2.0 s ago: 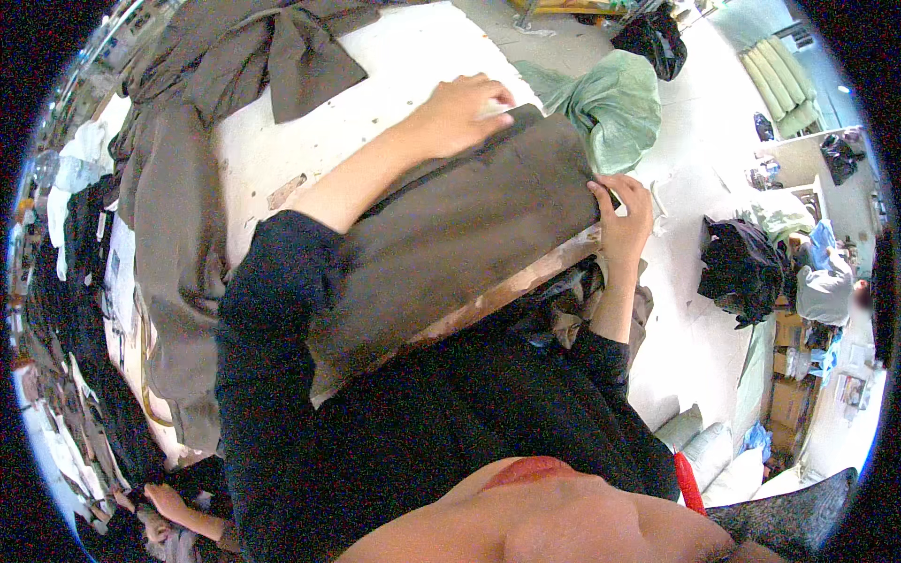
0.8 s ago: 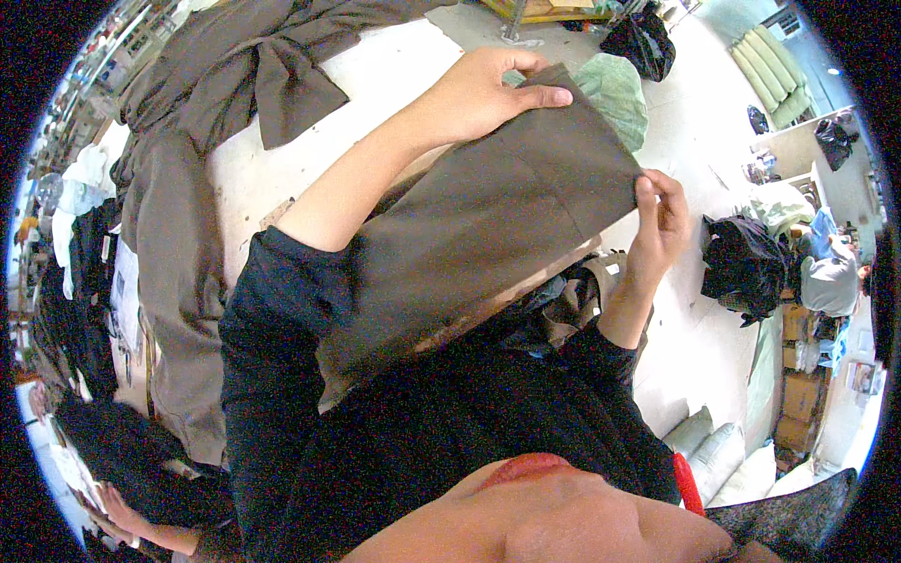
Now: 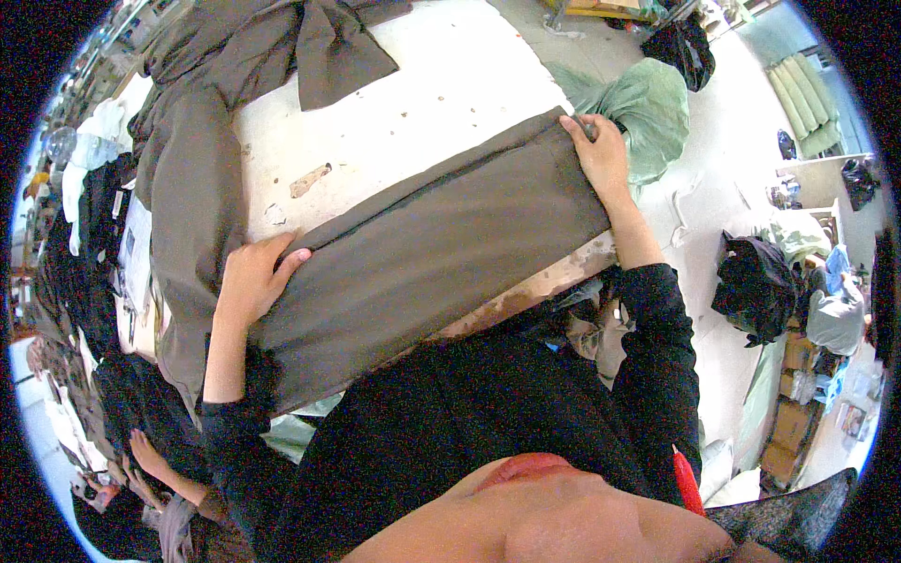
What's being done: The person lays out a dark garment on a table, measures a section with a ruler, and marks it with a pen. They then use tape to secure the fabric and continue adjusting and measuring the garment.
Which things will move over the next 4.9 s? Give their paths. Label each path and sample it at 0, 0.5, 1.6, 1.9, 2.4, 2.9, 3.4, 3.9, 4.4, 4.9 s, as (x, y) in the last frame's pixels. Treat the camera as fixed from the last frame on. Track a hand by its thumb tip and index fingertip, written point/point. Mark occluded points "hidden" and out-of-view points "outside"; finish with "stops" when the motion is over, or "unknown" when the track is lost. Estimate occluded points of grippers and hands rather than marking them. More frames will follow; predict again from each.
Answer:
dark olive-brown shirt: (338, 281) (318, 301) (294, 302) (307, 287) (280, 308) (267, 324) (251, 322) (249, 322) (241, 310) (271, 338)
left hand: (301, 252)/(291, 239) (264, 267)/(245, 260) (231, 283)/(225, 278) (225, 281)/(222, 279) (214, 378)/(202, 362) (272, 416)/(266, 407) (273, 371)/(265, 361) (271, 381)/(271, 374) (268, 371)/(267, 362) (309, 405)/(295, 398)
right hand: (572, 119)/(581, 124) (568, 119)/(584, 117) (565, 95)/(561, 86) (556, 108)/(554, 100) (528, 168)/(526, 123) (462, 195)/(455, 167) (284, 357)/(273, 348) (290, 352)/(286, 346) (269, 345)/(260, 338) (330, 382)/(318, 367)

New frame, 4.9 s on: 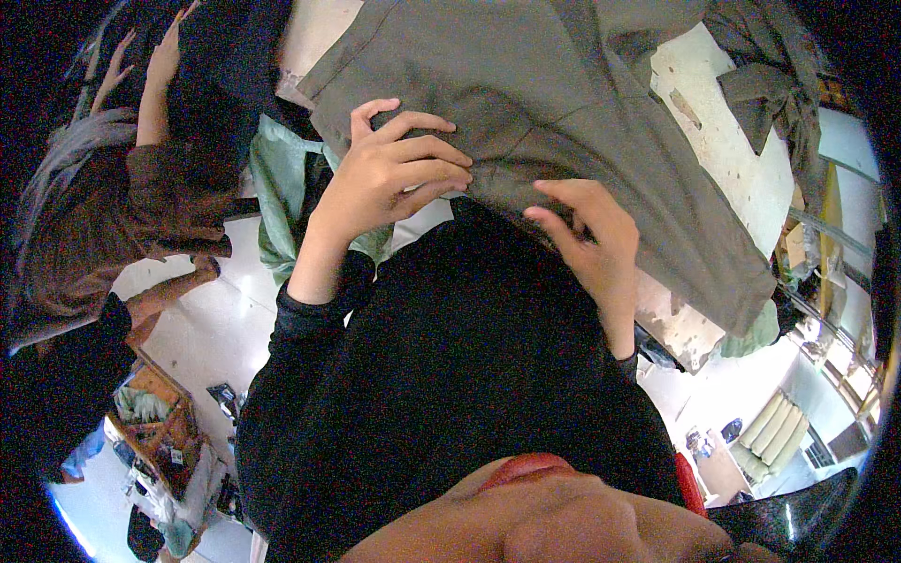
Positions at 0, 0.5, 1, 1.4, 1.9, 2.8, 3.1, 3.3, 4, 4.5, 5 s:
dark olive-brown shirt: (542, 113) (527, 99) (528, 117) (553, 129) (571, 135) (550, 132) (563, 141) (562, 127) (572, 84) (696, 62) (736, 83)
left hand: (450, 188)/(459, 169) (361, 140)/(380, 126) (364, 135)/(385, 118) (514, 164)/(540, 130) (581, 178)/(600, 75) (585, 191)/(600, 59) (584, 178)/(603, 53) (582, 163)/(600, 45) (467, 129)/(494, 67) unknown
right hand: (534, 213)/(544, 189) (564, 222)/(567, 197) (714, 317)/(718, 345) (726, 301)/(735, 301) (624, 321)/(634, 314) (592, 274)/(592, 246) (562, 330)/(544, 314) (580, 323)/(561, 314) (666, 232)/(691, 194) (869, 321)/(875, 314) (857, 256)/(858, 268)

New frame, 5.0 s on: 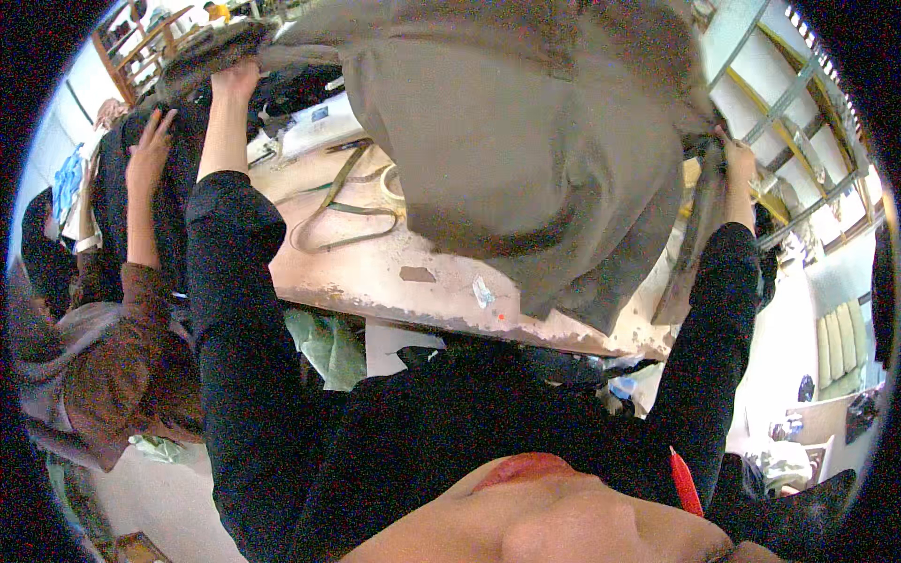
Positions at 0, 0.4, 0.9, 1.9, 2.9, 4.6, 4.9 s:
dark olive-brown shirt: (528, 141) (521, 209) (505, 210) (502, 280) (506, 254) stops
left hand: (234, 59)/(242, 52) (368, 246)/(369, 247) (348, 202)/(343, 202) (409, 291)/(412, 243) (499, 245)/(501, 178) (494, 245)/(513, 209) (491, 226)/(511, 194)
right hand: (715, 133)/(728, 139) (643, 272)/(655, 297) (670, 249)/(686, 247) (597, 293)/(609, 267) (530, 254)/(546, 194) (525, 253)/(532, 204) (530, 234)/(539, 192)

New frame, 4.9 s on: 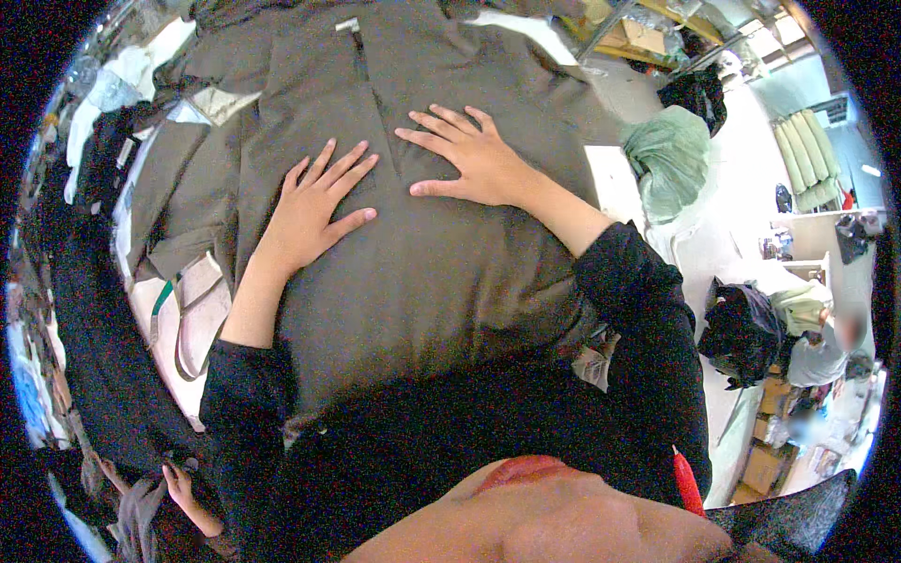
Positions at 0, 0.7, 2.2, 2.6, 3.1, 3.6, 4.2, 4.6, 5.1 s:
dark olive-brown shirt: (408, 218) (408, 239) (425, 285) (424, 273) (422, 266) (423, 255) (419, 248) (409, 236) (397, 233)
left hand: (364, 218)/(370, 161) (313, 351)/(278, 307) (284, 378)/(261, 342) unknown
right hand: (421, 197)/(407, 133) (525, 257)/(535, 207) (617, 273)/(620, 229) (641, 262)/(638, 250) (636, 232)/(629, 231) (638, 269)/(649, 220) (643, 266)/(660, 232) (596, 283)/(618, 257) (560, 284)/(573, 260)

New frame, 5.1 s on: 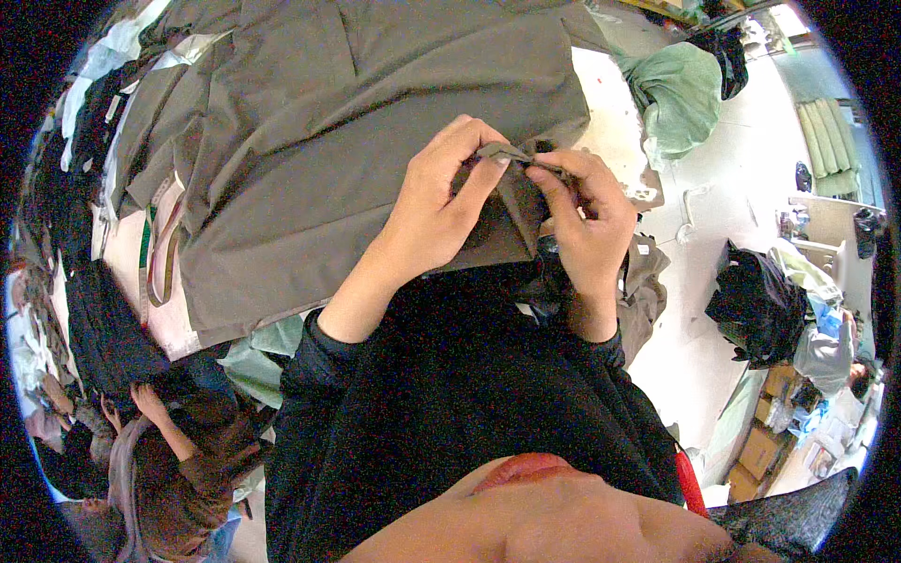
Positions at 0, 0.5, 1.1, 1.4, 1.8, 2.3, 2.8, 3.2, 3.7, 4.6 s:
dark olive-brown shirt: (359, 141) (350, 147) (325, 151) (307, 136) (299, 141) (302, 119) (341, 59) (310, 105) (352, 130) (352, 138)
dark blue pen: hidden hidden hidden hidden hidden (136, 168) (132, 172) (397, 87) (554, 163) (583, 190)
left hand: (490, 156)/(499, 153) (478, 194)/(490, 192) (512, 187)/(509, 171) (505, 168)/(500, 158) (506, 192)/(507, 171) (518, 203)/(520, 182) (497, 205)/(499, 181) (462, 158)/(454, 141) (459, 240)/(468, 210) (465, 218)/(482, 173)
right hand: (530, 181)/(544, 153) (522, 190)/(512, 212) (530, 156)/(526, 158) (366, 85)/(372, 62) (147, 165)/(155, 139) (189, 14)/(191, 3) (143, 161)/(135, 159) (309, 156)/(335, 79) (517, 183)/(489, 168) (558, 201)/(500, 173)

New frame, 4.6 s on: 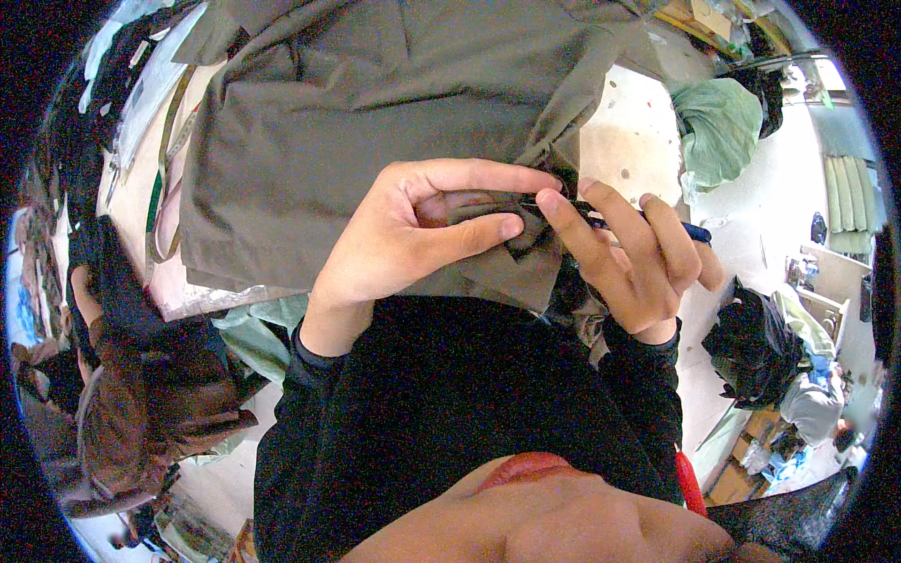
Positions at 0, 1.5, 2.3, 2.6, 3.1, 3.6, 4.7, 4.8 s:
dark olive-brown shirt: (394, 120) (339, 157) (329, 175) (389, 141) (430, 104) (450, 126) (439, 131) (440, 128)
dark blue pen: (626, 220) (719, 208) (678, 182) (675, 170) (707, 118) (690, 194) (685, 190) (694, 188)
left hand: (503, 226)/(527, 182) (425, 289)/(435, 245) (207, 261)/(199, 251) (214, 159)/(211, 151) (188, 165)/(175, 156) (234, 219)/(228, 197) (200, 218)/(189, 209) (193, 215)/(183, 206)
right hand: (599, 225)/(551, 189) (681, 168)/(698, 148) (655, 157)/(664, 156) (652, 148)/(675, 157) (679, 92)/(673, 109) (664, 168)/(664, 169) (664, 167)/(666, 165) (673, 167)/(675, 164)

